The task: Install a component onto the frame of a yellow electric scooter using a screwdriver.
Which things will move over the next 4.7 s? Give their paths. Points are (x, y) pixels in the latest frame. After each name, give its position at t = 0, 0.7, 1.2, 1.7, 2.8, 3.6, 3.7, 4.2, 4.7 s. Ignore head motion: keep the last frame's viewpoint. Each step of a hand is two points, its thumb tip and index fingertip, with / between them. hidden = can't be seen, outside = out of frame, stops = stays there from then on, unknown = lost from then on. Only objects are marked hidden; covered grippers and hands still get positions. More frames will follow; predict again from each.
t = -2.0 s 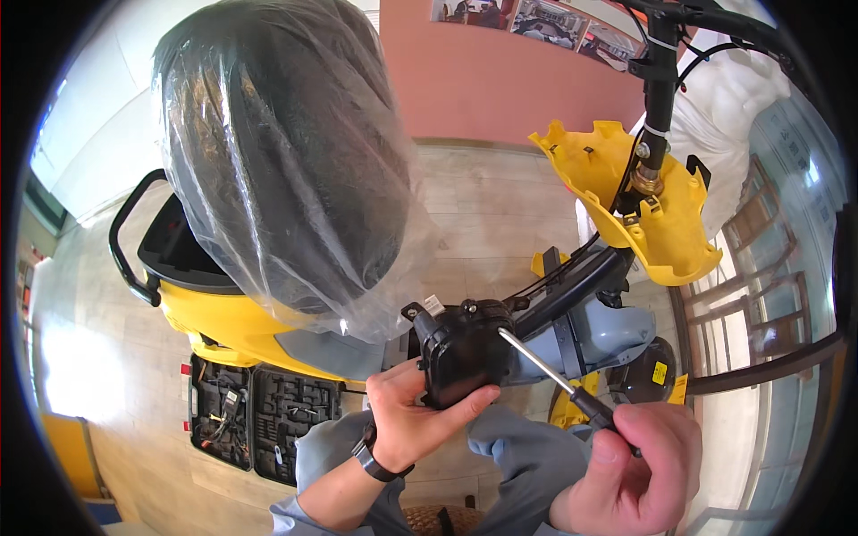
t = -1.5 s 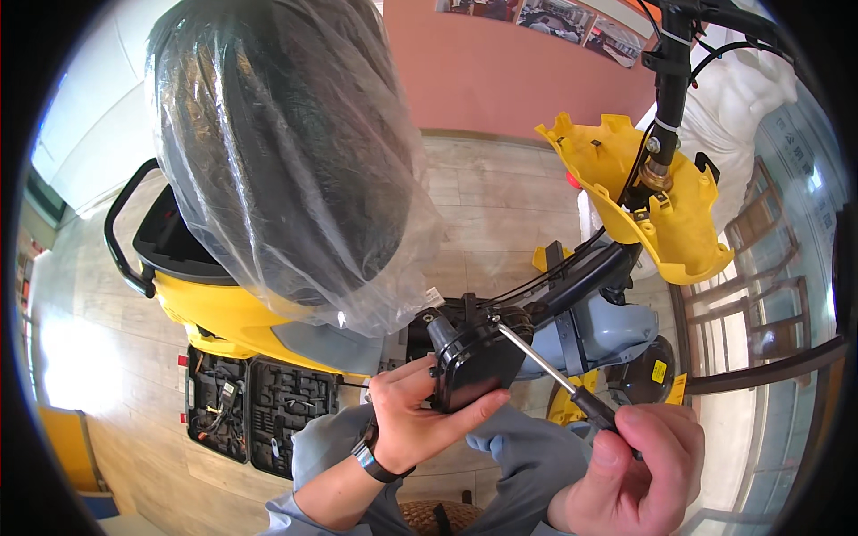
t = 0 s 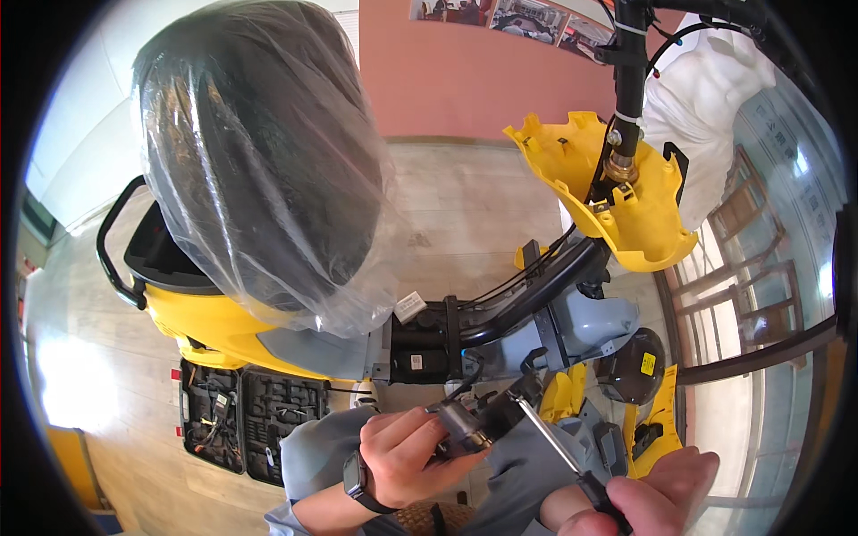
black oval scooter display unit: (483, 417) (469, 397) (468, 393) (469, 394) (475, 371) (507, 417) (515, 409) (475, 398) (472, 395)
black-handled screwdriver: (583, 477) (547, 462) (546, 458) (550, 457) (603, 386) (633, 386) (638, 383) (612, 445) (561, 442)
left hand: (477, 437)/(451, 425) (467, 416)/(435, 407) (463, 410)/(437, 406) (459, 403)/(435, 410) (487, 407)/(445, 407) (524, 464)/(525, 396) (526, 457)/(531, 391) (483, 431)/(468, 395) (472, 419)/(448, 391)
right hand: (599, 516)/(644, 479) (537, 468)/(571, 447) (542, 462)/(563, 446) (539, 456)/(567, 444) (542, 384)/(597, 378) (518, 445)/(603, 401) (525, 447)/(610, 399) (622, 434)/(619, 451) (560, 442)/(573, 419)

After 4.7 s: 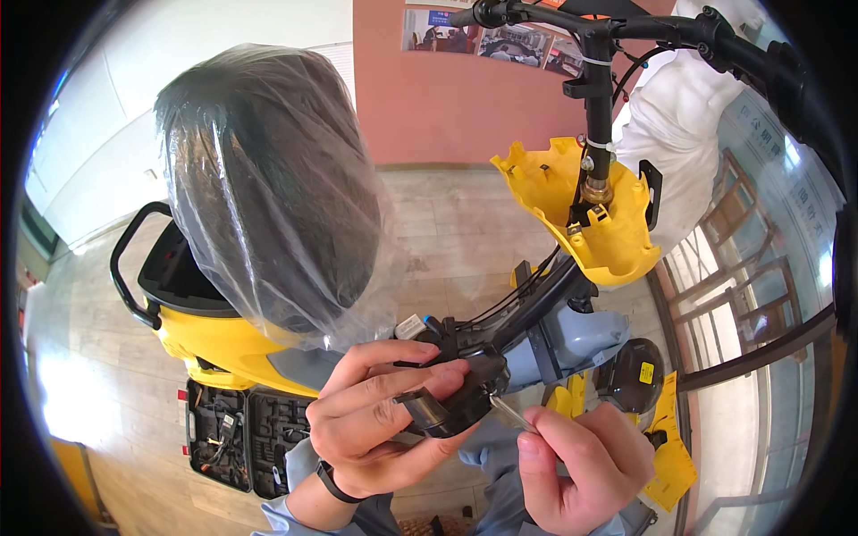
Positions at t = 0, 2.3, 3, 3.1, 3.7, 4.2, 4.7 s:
black oval scooter display unit: (459, 397) (436, 388) (436, 387) (430, 383) (423, 375) (400, 395) (395, 394)
black-handled screwdriver: (534, 430) (517, 423) (530, 436) (524, 429) (512, 439) (485, 432) (478, 433)
left hand: (461, 418)/(438, 392) (444, 409)/(424, 378) (440, 404)/(427, 376) (443, 400)/(421, 372) (446, 392)/(420, 346) (426, 406)/(398, 375) (423, 407)/(396, 379)
right hand: (533, 431)/(542, 411) (515, 426)/(530, 416) (518, 436)/(524, 427) (516, 436)/(521, 432) (508, 440)/(505, 448) (492, 433)/(498, 435) (479, 436)/(495, 419)

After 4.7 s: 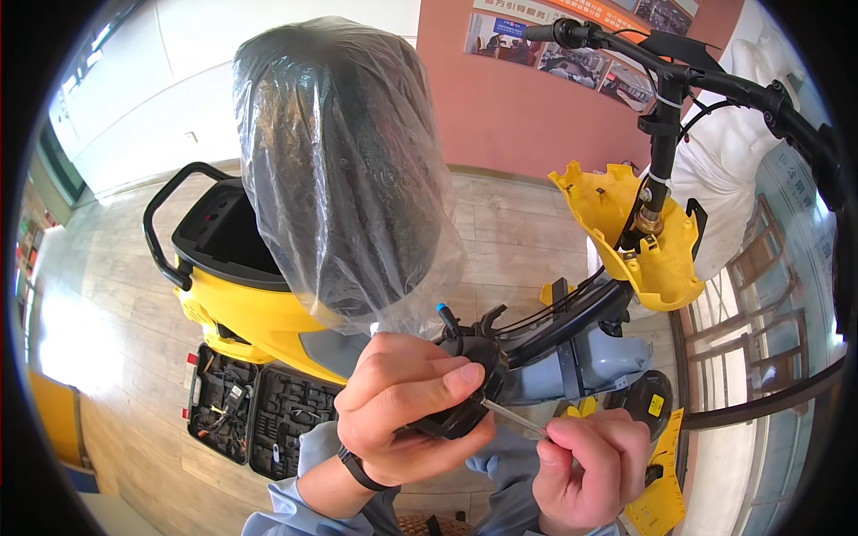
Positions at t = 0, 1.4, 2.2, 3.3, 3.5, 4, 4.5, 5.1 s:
black oval scooter display unit: (464, 389) (481, 389) (475, 389) (486, 390) (486, 395) (490, 395) (492, 398) (446, 371)
black-handled screwdriver: (543, 431) (546, 445) (544, 441) (554, 449) (544, 439) (541, 436) (544, 438) (601, 437)
left hand: (482, 404)/(477, 373) (495, 412)/(499, 381) (495, 412)/(494, 381) (500, 421)/(506, 390) (505, 421)/(509, 387) (512, 426)/(514, 389) (512, 429)/(517, 390) (446, 394)/(415, 304)
right hand: (543, 435)/(561, 420) (541, 448)/(554, 424) (543, 445)/(553, 426) (550, 446)/(551, 425) (542, 442)/(549, 426) (539, 439)/(555, 428) (538, 440)/(553, 429) (575, 441)/(592, 449)

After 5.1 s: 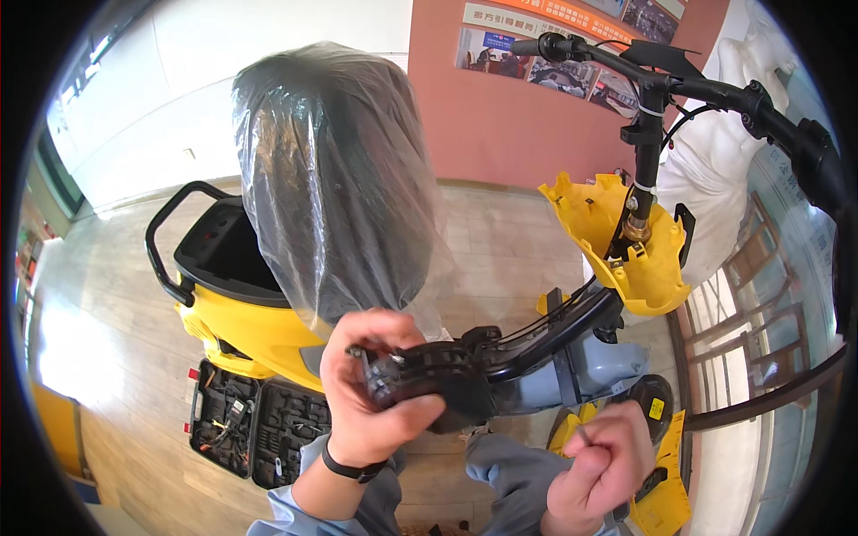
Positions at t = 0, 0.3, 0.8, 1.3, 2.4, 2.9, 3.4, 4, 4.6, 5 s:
black oval scooter display unit: (432, 379) (445, 398) (458, 396) (466, 384) hidden hidden hidden hidden (447, 405) (434, 376)
black-handled screwdriver: (586, 438) (560, 428) (584, 401) (573, 386) hidden hidden hidden hidden hidden hidden
small silver screw: hidden hidden hidden hidden hidden hidden hidden hidden (288, 437) (426, 412)
left hand: (433, 401)/(402, 318) (416, 385)/(413, 286) (458, 387)/(428, 296) (492, 408)/(466, 353) (285, 461)/(284, 462) (269, 445)/(274, 445) (275, 449)/(277, 450) (272, 451)/(271, 446) (284, 437)/(275, 436) (425, 417)/(415, 408)
right hand: (559, 443)/(578, 450) (483, 439)/(519, 409) (513, 389)/(564, 412) (521, 376)/(557, 399) (619, 388)/(604, 380) (615, 392)/(602, 381) (595, 400)/(583, 393) (585, 409)/(576, 394) (466, 401)/(477, 396) (458, 383)/(485, 403)

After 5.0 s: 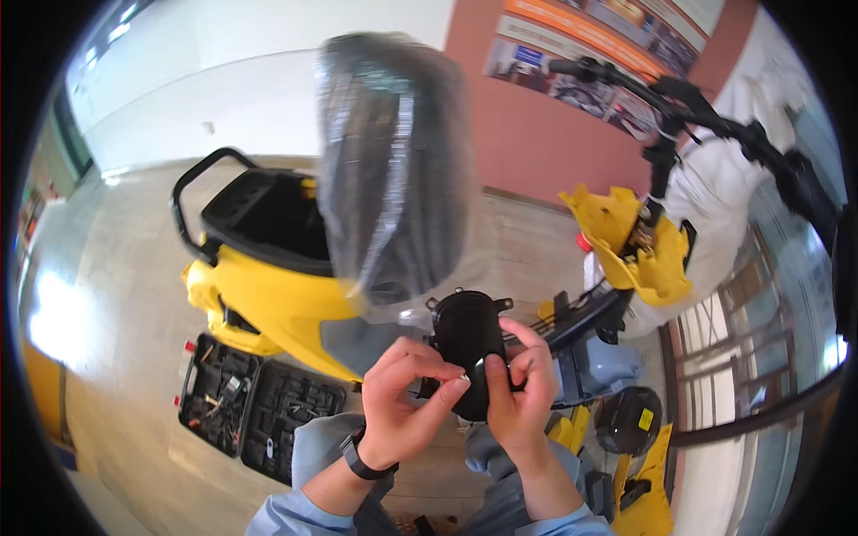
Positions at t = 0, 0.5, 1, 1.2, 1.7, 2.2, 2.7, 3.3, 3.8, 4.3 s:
black oval scooter display unit: (469, 348) (506, 354) (501, 367) (496, 369) (491, 368) (492, 375) (500, 371) (494, 365) stops
black-handled screwdriver: hidden hidden (540, 408) (533, 406) (561, 398) (538, 376) (573, 367) (568, 377) stops
small silver screw: (464, 379) (518, 361) (516, 365) (511, 365) (505, 365) (500, 366) (511, 364) (525, 362) stops
left hand: (461, 385)/(454, 374) (515, 368)/(512, 358) (514, 374)/(511, 366) (510, 374)/(508, 363) (492, 363)/(495, 362) (494, 370)/(497, 373) (500, 374)/(465, 298) (497, 372)/(454, 300) (498, 373)/(464, 304) (497, 373)/(465, 305)
right hand: (491, 356)/(515, 375) (524, 365)/(551, 384) (523, 371)/(546, 391) (517, 371)/(543, 390) (517, 383)/(544, 396) (505, 371)/(510, 365) (543, 352)/(546, 349) (528, 364)/(538, 357) stops

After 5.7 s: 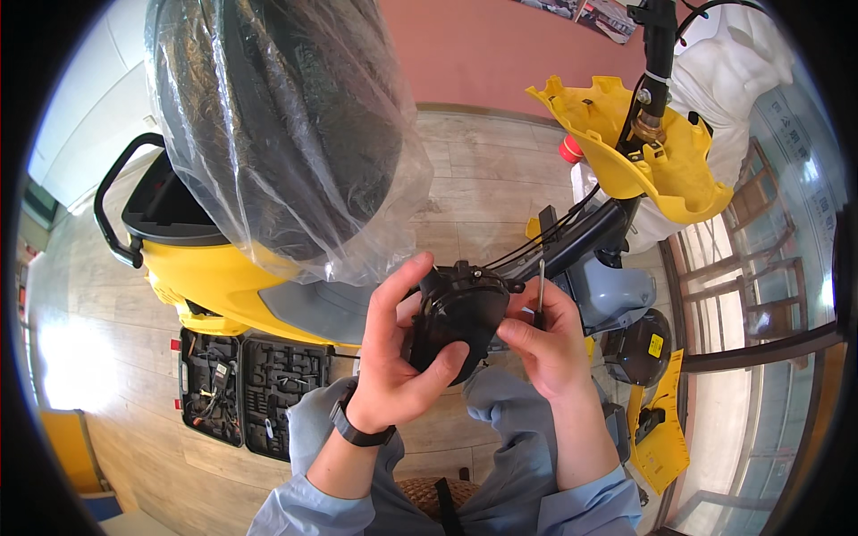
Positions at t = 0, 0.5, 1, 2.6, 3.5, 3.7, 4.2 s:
black oval scooter display unit: (459, 320) (465, 325) (464, 344) (438, 331) (414, 331) (412, 350) (412, 356)
black-handled screwdriver: (539, 312) (536, 311) (533, 318) (515, 320) (509, 329) (511, 343) (505, 345)
small silver screw: hidden hidden hidden (459, 293) (450, 297) (448, 309) (441, 318)
left hand: (459, 349)/(419, 254) (473, 351)/(411, 263) (486, 361)/(481, 310) (462, 335)/(455, 291) (461, 339)/(424, 297) (458, 343)/(417, 316) (448, 344)/(407, 326)
right hand: (495, 327)/(509, 307) (506, 321)/(511, 301) (495, 336)/(508, 317) (520, 323)/(530, 307) (509, 336)/(516, 328) (509, 343)/(518, 332) (502, 351)/(520, 333)

